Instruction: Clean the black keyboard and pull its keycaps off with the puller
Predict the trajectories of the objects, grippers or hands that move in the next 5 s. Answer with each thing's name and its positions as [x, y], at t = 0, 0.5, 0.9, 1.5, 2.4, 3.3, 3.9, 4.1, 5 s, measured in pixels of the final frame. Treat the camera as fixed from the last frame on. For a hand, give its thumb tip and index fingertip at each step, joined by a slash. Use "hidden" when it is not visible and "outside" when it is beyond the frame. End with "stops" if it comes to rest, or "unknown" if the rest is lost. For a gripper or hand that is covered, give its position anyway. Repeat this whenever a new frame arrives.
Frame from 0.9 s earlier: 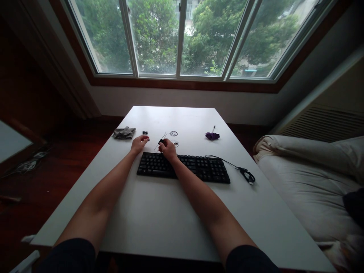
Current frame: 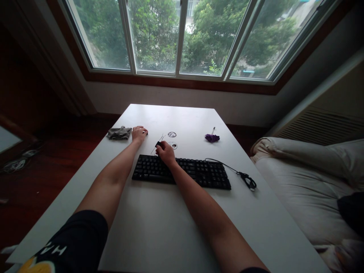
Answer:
left hand: [147, 132]/[148, 132] [145, 133]/[146, 131] [146, 134]/[147, 132] [142, 138]/[145, 136] [141, 157]/[147, 153] [142, 156]/[148, 153] [151, 156]/[154, 152] [154, 155]/[156, 152] [153, 155]/[157, 152]
right hand: [157, 146]/[158, 146] [157, 146]/[157, 147] [157, 146]/[157, 146] [156, 146]/[157, 147] [155, 148]/[155, 147] [154, 152]/[155, 153] [157, 147]/[158, 147] stops

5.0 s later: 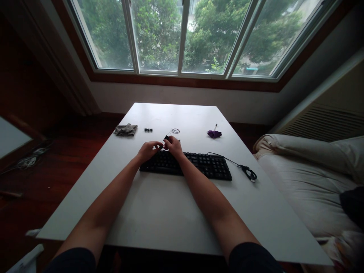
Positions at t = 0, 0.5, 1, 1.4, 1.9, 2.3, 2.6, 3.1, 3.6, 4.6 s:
black keycap: [161, 147] [161, 146] [162, 145] [162, 145] [155, 136] [153, 130] stops
left hand: [160, 148]/[163, 146] [160, 148]/[165, 147] [161, 147]/[165, 145] [162, 147]/[165, 145] [156, 139]/[158, 134] [154, 132]/[155, 130] [155, 131]/[157, 129] [155, 131]/[157, 129] [154, 131]/[156, 128] [149, 132]/[149, 126]

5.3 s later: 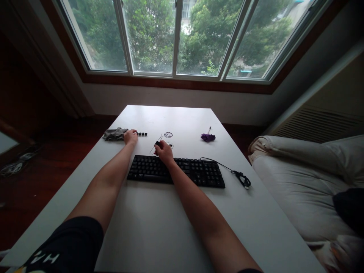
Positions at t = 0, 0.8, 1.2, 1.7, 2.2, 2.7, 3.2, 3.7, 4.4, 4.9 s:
black wire keycap puller: [158, 144] [157, 144] [157, 144] [155, 145] [157, 146] [153, 152] [151, 151] [151, 150] [155, 144] [155, 146]
left hand: [136, 134]/[137, 132] [133, 136]/[135, 132] [139, 145]/[141, 145] [137, 147]/[140, 147] [141, 152]/[146, 149] [140, 155]/[145, 153] [139, 153]/[143, 152] [140, 153]/[144, 153] [141, 154]/[144, 153] [146, 154]/[149, 150]
right hand: [155, 146]/[157, 148] [155, 145]/[157, 148] [156, 144]/[157, 146] [153, 148]/[154, 149] [157, 150]/[157, 151] [153, 155]/[153, 156] [151, 154]/[152, 156] [151, 153]/[153, 155] [154, 145]/[156, 147] [152, 149]/[152, 149]

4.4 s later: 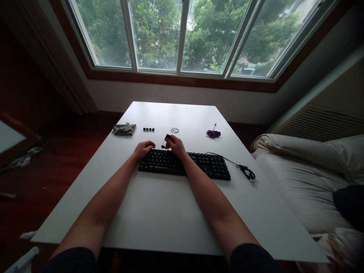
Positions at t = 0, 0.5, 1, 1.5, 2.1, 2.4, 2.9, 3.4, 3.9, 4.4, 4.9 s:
black wire keycap puller: [168, 137] [167, 139] [165, 141] [166, 140] [167, 140] [167, 140] [169, 139] [170, 139] [170, 139] [173, 156] [176, 166]
black keycap: [163, 146] [159, 145] [158, 146] [159, 146] [161, 147] [161, 147] [158, 140] [155, 139] [154, 138] [150, 138] [149, 137]
left hand: [153, 147]/[156, 146] [158, 147]/[161, 143] [158, 149]/[160, 146] [159, 149]/[162, 142] [159, 150]/[164, 148] [160, 149]/[164, 147] [160, 141]/[161, 138] [155, 139]/[158, 136] [154, 141]/[156, 137] [151, 139]/[154, 135] [152, 140]/[152, 135]
right hand: [167, 138]/[168, 141] [164, 142]/[164, 142] [163, 143]/[162, 144] [165, 142]/[165, 144] [166, 143]/[166, 145] [166, 143]/[166, 145] [167, 141]/[167, 144] [167, 142]/[167, 143] [168, 141]/[167, 142] [169, 157]/[168, 158] [172, 165]/[171, 165]

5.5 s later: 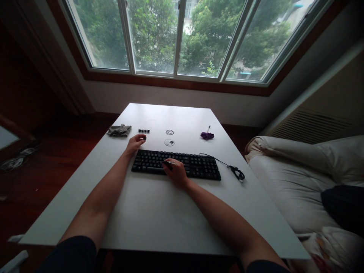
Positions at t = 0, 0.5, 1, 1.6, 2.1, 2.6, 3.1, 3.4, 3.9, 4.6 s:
black keycap: [144, 138] [143, 140] [142, 139] [139, 142] [137, 141] [138, 141] [150, 131] stops
left hand: [146, 141]/[146, 136] [146, 142]/[143, 139] [145, 140]/[144, 138] [140, 144]/[139, 141] [138, 144]/[139, 140] [138, 143]/[138, 140] [150, 133]/[151, 131] [152, 132]/[154, 131] [153, 132]/[154, 130] [143, 139]/[144, 138]

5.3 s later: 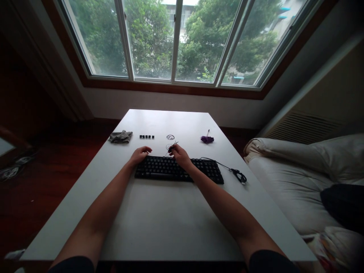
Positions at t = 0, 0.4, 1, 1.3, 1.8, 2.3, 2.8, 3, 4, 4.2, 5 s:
black wire keycap puller: [172, 148] [166, 147] [164, 149] [163, 150] [168, 147] [167, 147] [163, 152] [164, 151] [167, 148] [166, 149] [164, 153]
right hand: [172, 150]/[170, 150] [166, 148]/[165, 148] [165, 150]/[164, 150] [163, 151]/[162, 151] [168, 147]/[169, 146] [166, 147]/[166, 147] [164, 154]/[162, 153] [164, 153]/[163, 153] [166, 150]/[167, 149] [166, 152]/[165, 150] [164, 154]/[163, 155]

